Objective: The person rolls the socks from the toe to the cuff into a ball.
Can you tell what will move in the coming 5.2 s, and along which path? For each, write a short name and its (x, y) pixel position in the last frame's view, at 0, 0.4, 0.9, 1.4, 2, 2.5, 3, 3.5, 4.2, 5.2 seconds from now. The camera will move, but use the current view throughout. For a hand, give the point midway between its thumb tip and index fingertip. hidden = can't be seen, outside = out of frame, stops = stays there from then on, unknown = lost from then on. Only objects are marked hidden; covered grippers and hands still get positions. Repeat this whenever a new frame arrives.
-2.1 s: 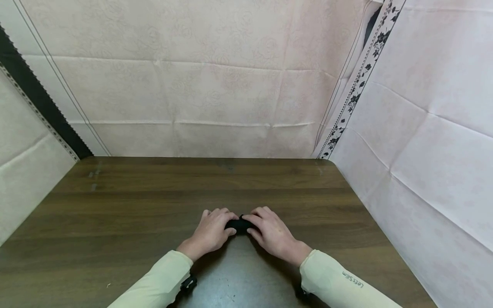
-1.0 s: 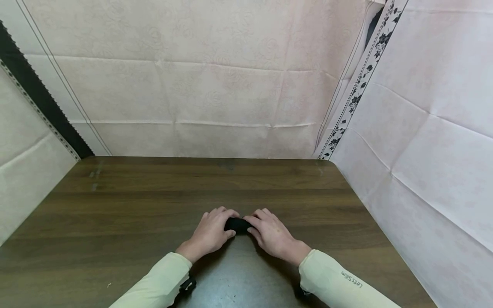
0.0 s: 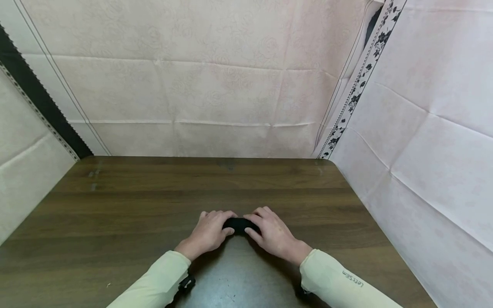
left hand: (234, 226) (234, 225) (234, 226) (234, 226) (234, 223) (231, 219) (232, 218) (234, 217) stops

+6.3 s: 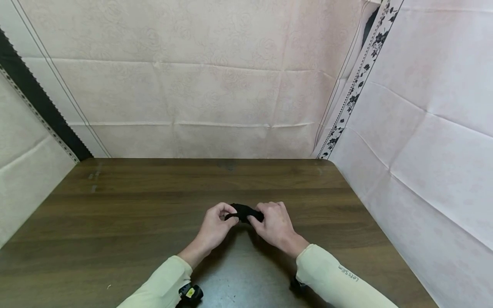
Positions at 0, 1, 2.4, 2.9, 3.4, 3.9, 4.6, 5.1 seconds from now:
black socks: (243, 213) (242, 212) (240, 215) (238, 218) (237, 221) (236, 225) stops
left hand: (235, 217) (230, 208) (231, 209) (231, 212) (230, 215) (231, 218) (230, 221) (228, 222)
right hand: (250, 217) (250, 216) (246, 218) (245, 219) (243, 222) (243, 224) stops

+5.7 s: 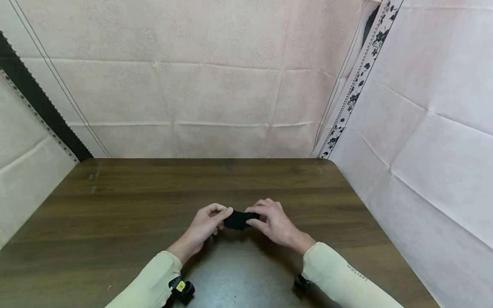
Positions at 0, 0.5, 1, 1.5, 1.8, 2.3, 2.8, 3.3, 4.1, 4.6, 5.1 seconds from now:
right hand: (244, 219) (243, 217) (240, 211) (235, 221) (235, 219) (238, 216) (239, 218) (249, 215) (255, 208) (250, 208) (253, 213)

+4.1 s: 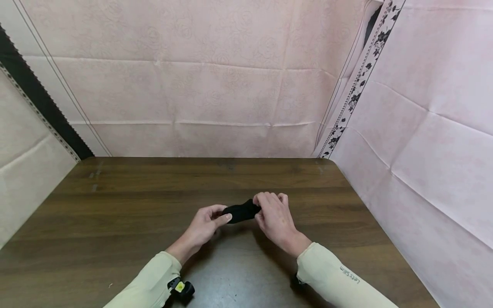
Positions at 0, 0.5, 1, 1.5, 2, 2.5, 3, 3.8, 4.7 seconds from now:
black socks: (240, 212) (239, 216) (241, 218) (240, 218) (237, 214) (234, 215) (233, 217) (229, 213) (228, 218)
left hand: (230, 214) (230, 217) (230, 218) (230, 218) (227, 213) (224, 214) (221, 210) (221, 206) (222, 211)
right hand: (256, 207) (251, 208) (254, 212) (254, 216) (251, 218) (246, 213) (242, 220) (233, 224) (232, 225)

